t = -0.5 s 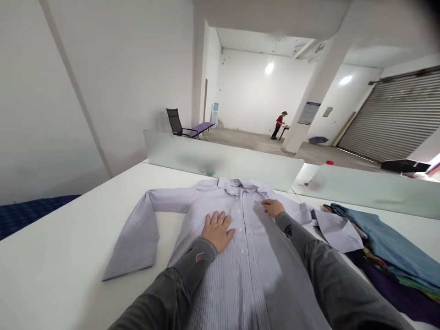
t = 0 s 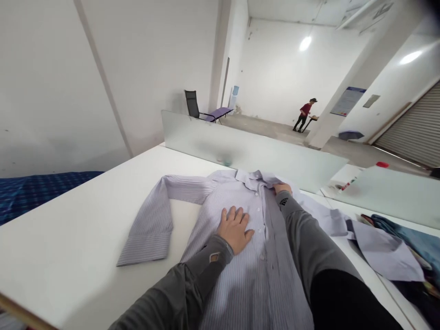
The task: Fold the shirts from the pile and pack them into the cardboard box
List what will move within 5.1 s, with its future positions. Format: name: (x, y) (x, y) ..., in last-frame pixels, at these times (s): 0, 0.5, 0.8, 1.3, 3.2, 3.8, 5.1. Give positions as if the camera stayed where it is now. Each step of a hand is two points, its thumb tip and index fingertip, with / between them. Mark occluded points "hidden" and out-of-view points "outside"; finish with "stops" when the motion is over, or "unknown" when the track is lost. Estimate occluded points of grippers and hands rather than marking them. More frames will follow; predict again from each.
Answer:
lavender striped button-up shirt: (258, 247) (258, 247) (257, 245) (258, 250) hidden (249, 251) (251, 251)
left hand: (254, 231)/(249, 215) (253, 231)/(249, 215) (252, 222)/(246, 211) (232, 201)/(229, 193) unknown
right hand: (270, 182)/(272, 185) (255, 183)/(255, 183) (258, 182)/(256, 183) (259, 186)/(260, 185) unknown

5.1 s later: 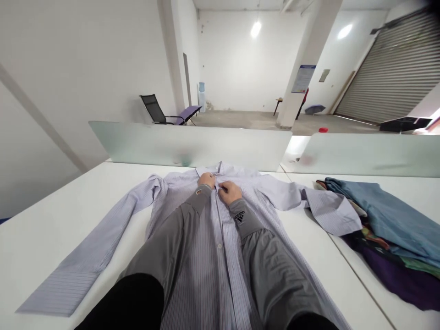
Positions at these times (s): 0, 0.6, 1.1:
lavender striped button-up shirt: (217, 246) (215, 253) (217, 264)
left hand: (212, 177)/(213, 180) (212, 191)/(216, 186) (212, 194)/(215, 186)
right hand: (219, 191)/(216, 187) (220, 189)/(220, 186) (234, 264)/(237, 274)

